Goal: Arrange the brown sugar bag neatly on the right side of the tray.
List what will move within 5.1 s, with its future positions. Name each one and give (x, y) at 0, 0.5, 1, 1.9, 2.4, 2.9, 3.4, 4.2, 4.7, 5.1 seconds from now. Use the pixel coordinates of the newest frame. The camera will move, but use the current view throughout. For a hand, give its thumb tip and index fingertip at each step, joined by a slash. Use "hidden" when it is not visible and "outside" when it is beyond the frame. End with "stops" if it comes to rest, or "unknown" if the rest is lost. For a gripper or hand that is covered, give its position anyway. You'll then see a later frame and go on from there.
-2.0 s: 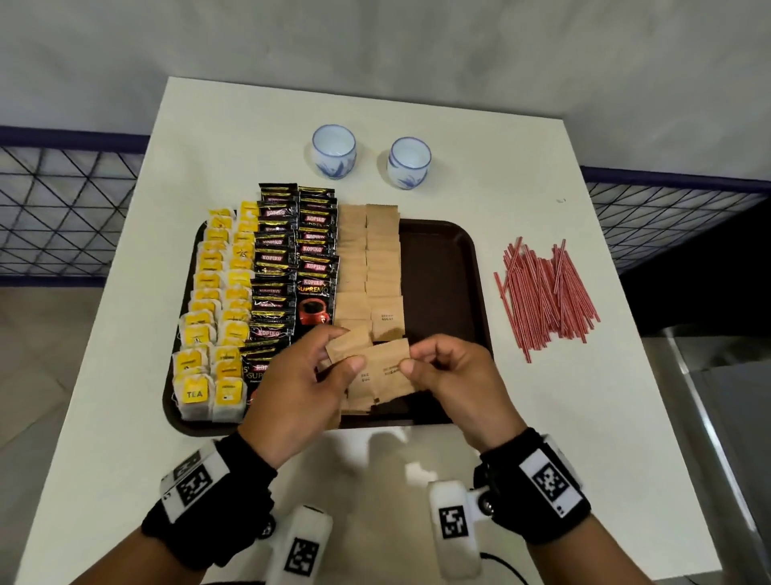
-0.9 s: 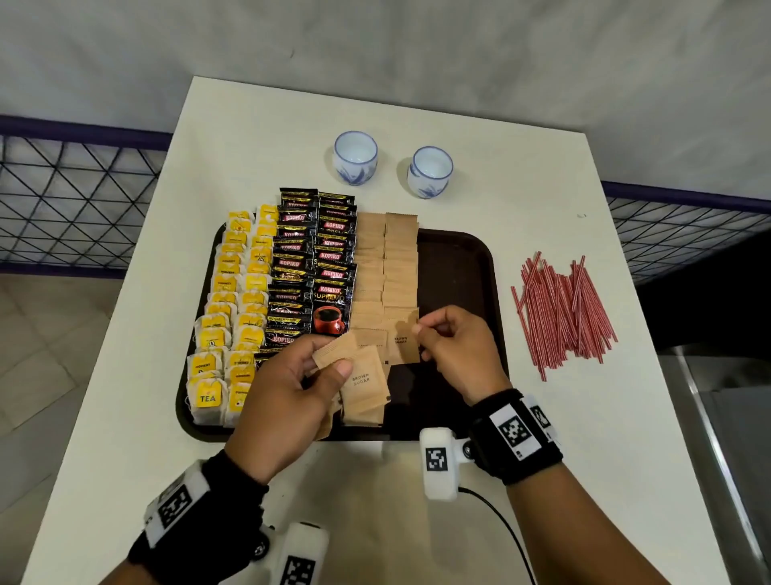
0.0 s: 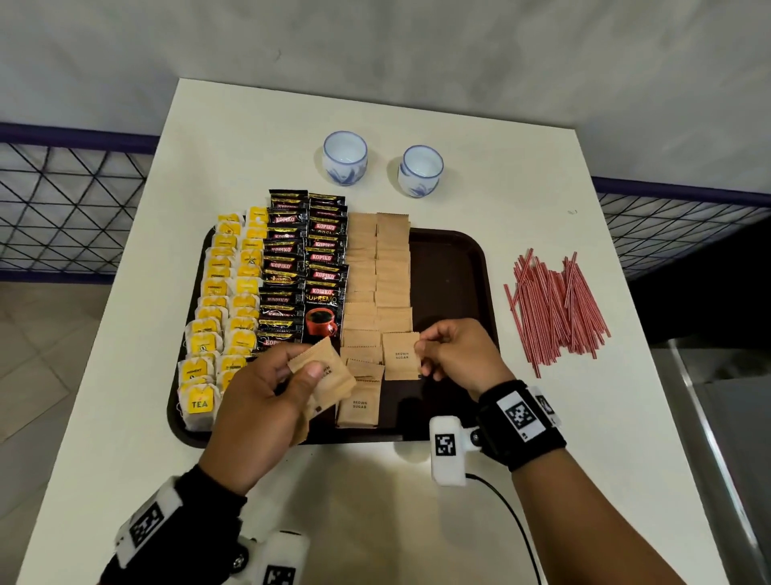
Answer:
brown sugar packet: (401, 356) (394, 339) (394, 339) (394, 339) hidden hidden hidden hidden hidden hidden
brown sugar packet: (322, 370) (344, 370) (375, 377) (398, 370) hidden hidden hidden hidden hidden hidden
brown sugar packet: hidden hidden hidden (343, 388) (381, 389) (386, 394) (403, 382) (399, 376) stops
brown sugar packet: hidden hidden hidden (312, 436) (342, 434) (342, 431) (310, 457) (369, 413) (418, 397) (397, 406)
left hand: (317, 362)/(326, 352) (336, 358)/(347, 352) (373, 368)/(381, 361) (326, 378)/(336, 374) (368, 388)/(371, 377) (375, 387)/(379, 378) (340, 414)/(341, 396) (395, 380)/(386, 368) (281, 355)/(285, 360) (205, 363)/(208, 371)
right hand: (420, 346)/(420, 349) (394, 342)/(400, 342) (386, 367)/(391, 364) (409, 357)/(411, 358) (376, 400)/(359, 360) (395, 391)/(401, 388) (422, 379)/(423, 381) (385, 397)/(386, 395) (436, 387)/(438, 388) (414, 397)/(417, 400)

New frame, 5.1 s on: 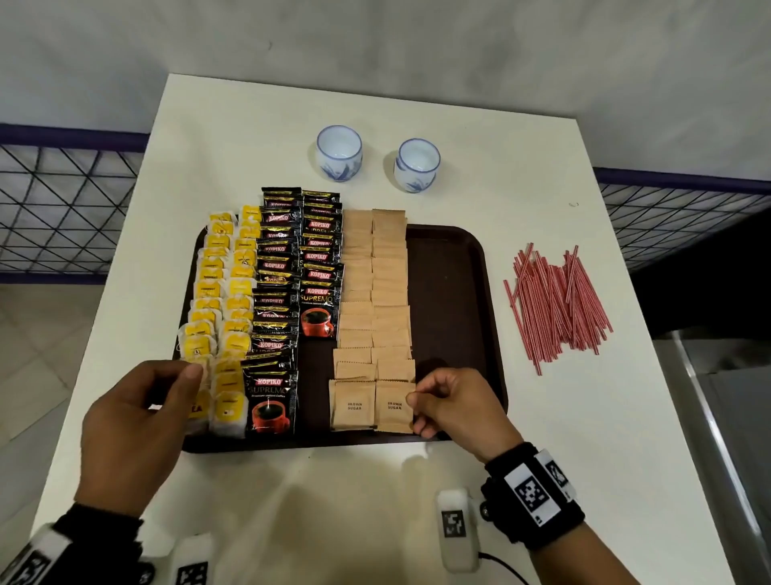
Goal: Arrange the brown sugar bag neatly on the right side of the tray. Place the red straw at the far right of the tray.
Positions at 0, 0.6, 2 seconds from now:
left hand: (198, 368)/(200, 376) (224, 367)/(220, 374) (200, 385)/(194, 381)
right hand: (412, 397)/(416, 401) (545, 260)/(573, 244) (533, 264)/(599, 257)

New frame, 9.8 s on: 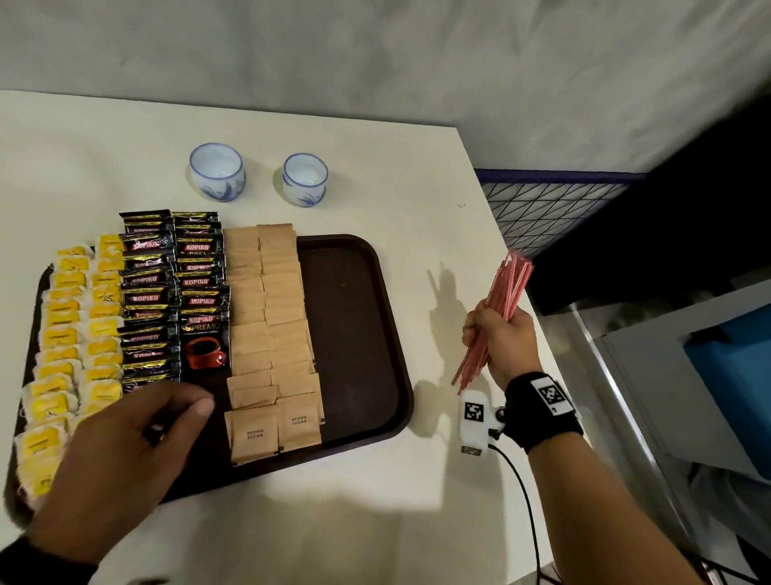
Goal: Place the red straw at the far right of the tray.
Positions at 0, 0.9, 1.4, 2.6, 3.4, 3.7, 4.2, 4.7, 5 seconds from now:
bunch of red straws: (494, 320) hidden hidden hidden (399, 287) (356, 284) (360, 275) (362, 275) (364, 283)
left hand: (216, 404)/(216, 409) (488, 290)/(503, 285) (513, 281)/(515, 284) (511, 303)/(503, 303) (267, 252)/(268, 252) (25, 360)/(18, 364) (14, 392)/(9, 391) (14, 408)/(11, 406) (30, 405)/(13, 413)
right hand: (476, 318)/(477, 317) (436, 322)/(454, 322) (455, 286)/(469, 286) (443, 307)/(443, 290) (408, 288)/(415, 292) (345, 289)/(353, 286) (340, 286)/(351, 282) stops

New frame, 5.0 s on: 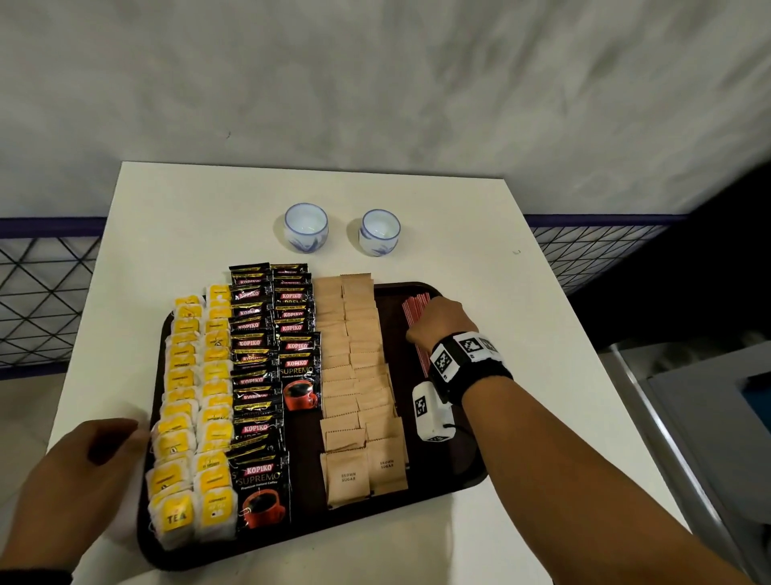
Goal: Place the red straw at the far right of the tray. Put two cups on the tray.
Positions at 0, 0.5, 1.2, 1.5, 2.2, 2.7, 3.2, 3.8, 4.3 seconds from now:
dark brown tray: (311, 411) (311, 411) (311, 411) (311, 411) (320, 408) (337, 385) (341, 375) stops
blue and white cup: (379, 232) (379, 232) (379, 232) (379, 232) (379, 232) (379, 232) (379, 232) (379, 232) (399, 221)
left hand: (139, 441)/(120, 449) (147, 438)/(140, 432) (124, 449)/(114, 439) (129, 446)/(125, 441) (146, 445)/(155, 438) (171, 412)/(178, 402) (173, 404)/(180, 392) (186, 399)/(193, 393) (182, 395)/(188, 394)
right hand: (414, 334)/(423, 326) (410, 338)/(426, 330) (404, 336)/(428, 332) (402, 333)/(429, 336) (470, 382)/(468, 385) (480, 365)/(476, 367) (479, 357)/(486, 367) (392, 238)/(386, 200) (399, 238)/(395, 200)

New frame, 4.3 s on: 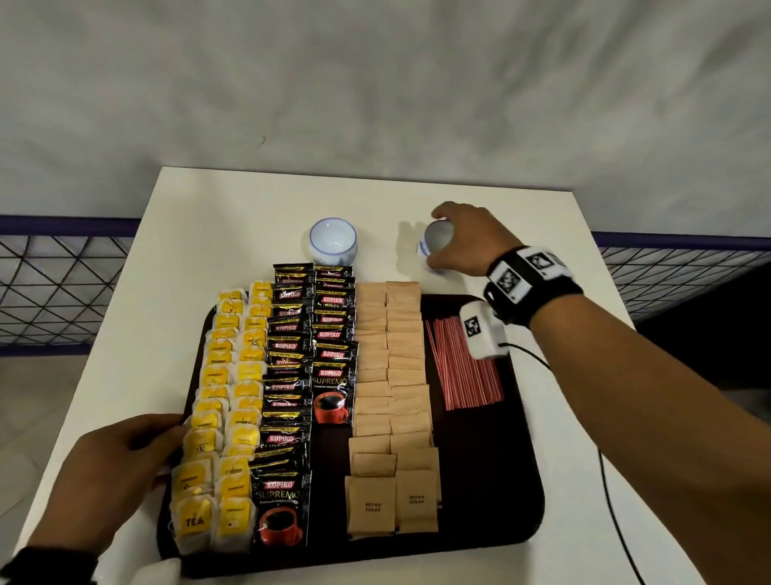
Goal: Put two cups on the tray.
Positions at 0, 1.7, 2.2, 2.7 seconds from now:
blue and white cup: (437, 242) hidden (549, 386) (549, 386)
blue and white cup: (333, 241) (334, 244) (387, 239) (535, 316)
left hand: (183, 425)/(189, 424) (191, 425)/(196, 424) (184, 428)/(192, 425) (169, 435)/(164, 427)
right hand: (435, 263)/(436, 218) (354, 258)/(312, 221) (393, 260)/(373, 219) (541, 338)/(530, 292)

